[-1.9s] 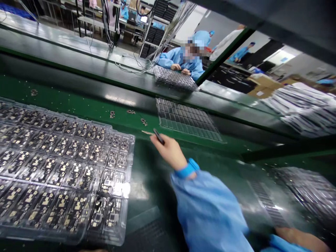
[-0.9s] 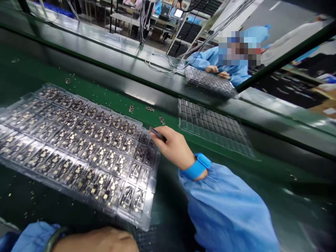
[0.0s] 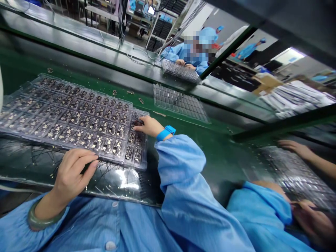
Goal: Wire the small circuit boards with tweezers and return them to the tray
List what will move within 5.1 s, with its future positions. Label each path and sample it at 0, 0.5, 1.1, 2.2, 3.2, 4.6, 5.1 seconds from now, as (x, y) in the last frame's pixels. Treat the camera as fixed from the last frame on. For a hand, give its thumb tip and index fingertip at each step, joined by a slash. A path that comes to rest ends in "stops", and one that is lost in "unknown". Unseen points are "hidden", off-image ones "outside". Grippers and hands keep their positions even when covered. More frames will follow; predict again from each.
black tweezers: (141, 121) (165, 121) (175, 184) (174, 186) (168, 194) (171, 194) (168, 194)
small black circuit board: (137, 124) (150, 128) (155, 180) (152, 180) (142, 208) stops
thin black wire: hidden hidden (134, 172) (131, 171) (121, 189) stops
left hand: (94, 162)/(98, 158) (108, 171)/(115, 163) (150, 175)/(147, 174) (143, 173)/(143, 175) (133, 201)/(135, 206) stops
right hand: (134, 128)/(136, 125) (153, 127)/(158, 127) (158, 179)/(159, 181) (156, 182)/(157, 184) (154, 187)/(156, 191) (156, 187)/(159, 190) (152, 188)/(155, 189)

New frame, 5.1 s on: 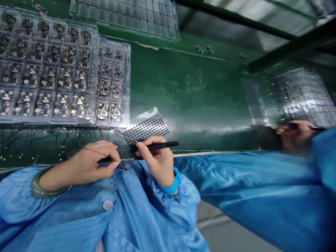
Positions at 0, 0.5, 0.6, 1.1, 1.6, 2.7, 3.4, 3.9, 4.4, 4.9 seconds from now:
black tweezers: (156, 146) (156, 146) (158, 146) (155, 146) (158, 148) (149, 143) (149, 150) (148, 161) (161, 163) (132, 161)
small black circuit board: (123, 167) (123, 167) (123, 167) (123, 167) (123, 153) (119, 149) (119, 148) (117, 149) (117, 148) (112, 153)
thin black wire: (100, 153) (99, 153) (99, 153) (99, 153) (101, 141) (100, 137) (100, 137) (98, 136) (97, 136) (91, 140)
left hand: (116, 161)/(119, 165) (116, 161)/(118, 165) (115, 161)/(119, 164) (115, 162)/(118, 165) (114, 147)/(117, 150) (114, 141)/(113, 145) (112, 141)/(112, 144) (111, 141)/(111, 144) (110, 141)/(110, 144) (104, 147)/(104, 145)
right hand: (138, 144)/(142, 144) (138, 144)/(142, 145) (140, 144)/(145, 144) (138, 145)/(142, 144) (154, 138)/(158, 140) (138, 133)/(143, 136) (131, 140)/(137, 141) (127, 149)/(134, 149) (169, 156)/(150, 154) (117, 152)/(116, 154)

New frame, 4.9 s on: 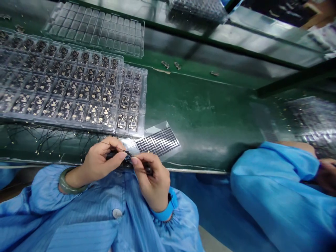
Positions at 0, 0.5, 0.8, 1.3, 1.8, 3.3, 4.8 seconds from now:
black tweezers: (148, 169) (141, 190) (140, 205) (142, 181) hidden (161, 92) (199, 127)
small black circuit board: (129, 159) (125, 165) (126, 168) (123, 167) hidden hidden hidden
thin black wire: (112, 146) (105, 168) (95, 175) (83, 171) hidden hidden hidden
left hand: (123, 153)/(123, 151) (118, 167)/(122, 166) (119, 167)/(125, 165) (116, 165)/(119, 164) (114, 155)/(119, 141) (114, 156)/(122, 158) (111, 154)/(116, 152)
right hand: (133, 159)/(133, 160) (130, 170)/(129, 170) (136, 180)/(130, 171) (129, 174)/(126, 167) unknown

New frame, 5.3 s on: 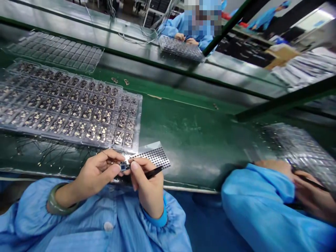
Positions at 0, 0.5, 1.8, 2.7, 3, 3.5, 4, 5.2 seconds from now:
black tweezers: (152, 173) (147, 177) (141, 178) (143, 178) (144, 180) (173, 170) (159, 175) (159, 173)
small black circuit board: (126, 166) (124, 164) (121, 163) (122, 162) (122, 164) (124, 174) (130, 188) (130, 185)
thin black wire: (110, 157) (104, 156) (96, 163) (101, 155) (103, 158) (107, 162) (111, 170) (114, 169)
left hand: (121, 166)/(124, 160) (116, 159)/(116, 161) (113, 164)/(113, 166) (113, 157)/(111, 160) (115, 161)/(116, 161) (117, 168)/(118, 169) (123, 181)/(127, 184) (124, 177)/(126, 181)
right hand: (132, 162)/(128, 162) (130, 163)/(127, 161) (126, 164)/(124, 160) (128, 163)/(127, 161) (128, 166)/(128, 162) (185, 167)/(166, 163) (144, 170)/(146, 170) (146, 168)/(148, 168)

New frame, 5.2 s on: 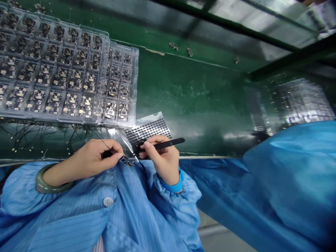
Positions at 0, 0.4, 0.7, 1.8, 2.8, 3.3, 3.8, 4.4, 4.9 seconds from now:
black tweezers: (161, 146) (160, 152) (158, 151) (154, 148) (149, 152) (163, 154) (138, 153) stops
small black circuit board: (128, 162) (127, 154) (127, 153) (125, 155) (122, 149) (121, 149) (116, 145) stops
thin black wire: (109, 147) (110, 141) (111, 142) (110, 140) (102, 135) (100, 135) (97, 135) stops
left hand: (120, 155)/(124, 157) (121, 147)/(121, 152) (122, 146)/(121, 151) (120, 146)/(120, 151) (115, 141)/(116, 142) (113, 140)/(113, 141) (110, 139)/(112, 140) (110, 140)/(113, 139) (108, 140)/(110, 139)
right hand: (145, 142)/(147, 141) (147, 143)/(151, 142) (143, 141)/(146, 141) (142, 139)/(144, 140) (133, 147)/(133, 145) (160, 144)/(145, 144) (119, 147)/(117, 145) stops

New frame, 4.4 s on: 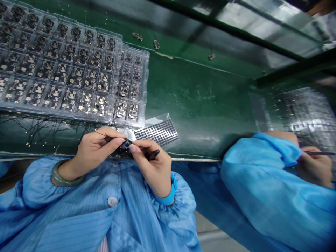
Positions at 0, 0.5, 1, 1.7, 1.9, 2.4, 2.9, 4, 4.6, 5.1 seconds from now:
black tweezers: (151, 155) (150, 153) (146, 151) (147, 152) (169, 150) (164, 147) (162, 143) (174, 161) (141, 149) (146, 154)
left hand: (121, 139)/(124, 138) (120, 139)/(121, 138) (121, 140)/(119, 141) (122, 142)/(122, 145) (122, 142)/(122, 145) (123, 139)/(123, 142) (124, 140)/(125, 143) (123, 140)/(123, 143) (123, 142)/(125, 146) (124, 144)/(127, 147)
right hand: (132, 146)/(131, 146) (131, 146)/(130, 145) (128, 146)/(130, 148) (130, 148)/(131, 149) (178, 143)/(163, 144) (154, 141)/(157, 138) (150, 135)/(151, 135) (164, 151)/(156, 148) (130, 145)/(128, 147) (133, 149)/(132, 148)

